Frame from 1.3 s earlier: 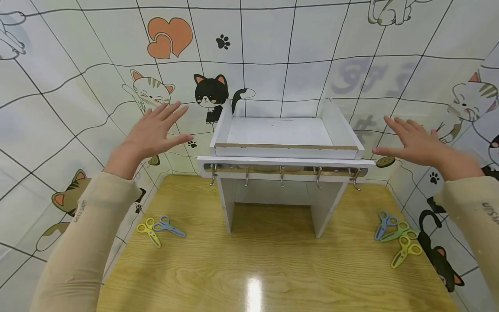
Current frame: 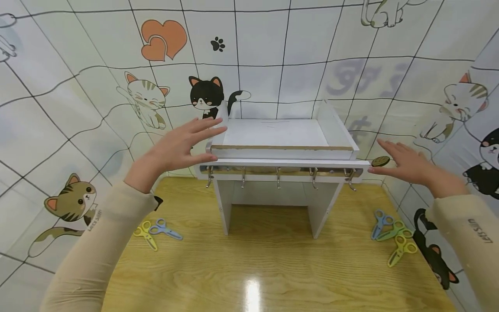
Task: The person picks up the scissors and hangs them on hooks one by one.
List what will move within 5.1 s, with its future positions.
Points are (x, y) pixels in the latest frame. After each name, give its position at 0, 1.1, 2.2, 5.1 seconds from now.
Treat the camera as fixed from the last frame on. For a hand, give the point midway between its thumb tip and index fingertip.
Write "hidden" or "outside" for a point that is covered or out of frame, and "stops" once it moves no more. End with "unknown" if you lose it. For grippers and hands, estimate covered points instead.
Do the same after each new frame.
left hand: (224, 144) (232, 152) stops
right hand: (378, 153) (378, 170) (386, 205) (406, 256)

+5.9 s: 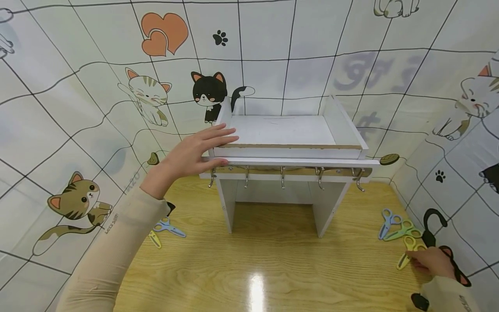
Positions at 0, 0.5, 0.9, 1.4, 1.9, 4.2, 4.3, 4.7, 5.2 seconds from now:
yellow scissors: (411, 250) (411, 250) (411, 251) (412, 251) (411, 251) hidden hidden (402, 196) (384, 202)
right hand: (413, 259) (415, 260) (415, 262) (423, 262) (414, 260) unknown

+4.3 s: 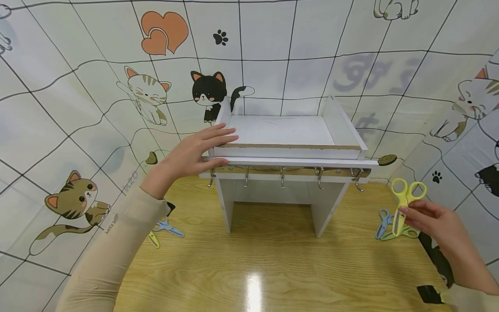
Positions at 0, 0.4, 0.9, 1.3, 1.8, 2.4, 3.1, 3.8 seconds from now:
yellow scissors: hidden (400, 197) (383, 202) (361, 203) (354, 203) (353, 201) (349, 198) (349, 198)

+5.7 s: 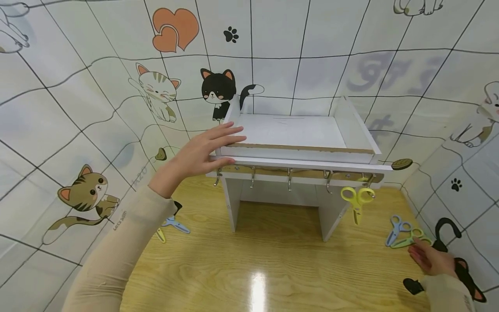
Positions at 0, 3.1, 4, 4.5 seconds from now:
light green scissors: (411, 240) hidden (401, 195) (357, 201)

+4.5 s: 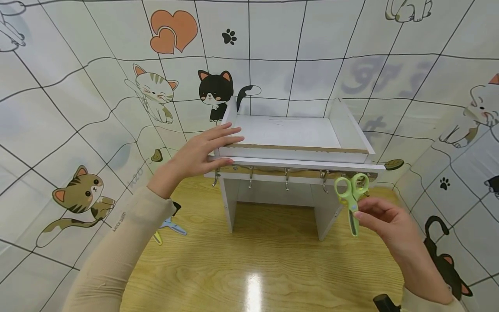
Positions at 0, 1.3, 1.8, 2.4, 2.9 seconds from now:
light green scissors: (352, 199) (318, 207) (316, 207) (317, 202) (317, 202)
right hand: (360, 211) (325, 217) (322, 214) (326, 217) (347, 236)

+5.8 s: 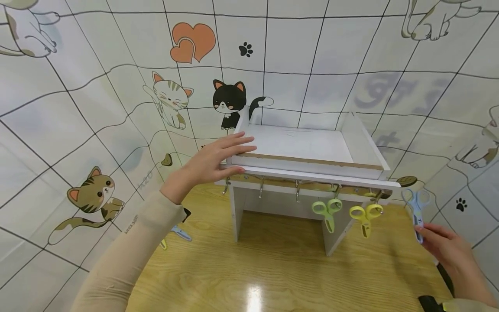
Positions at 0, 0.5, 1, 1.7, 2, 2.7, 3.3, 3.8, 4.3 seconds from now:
light blue scissors: hidden (421, 195) (390, 202) (339, 213) (307, 219) (297, 217) (291, 207) stops

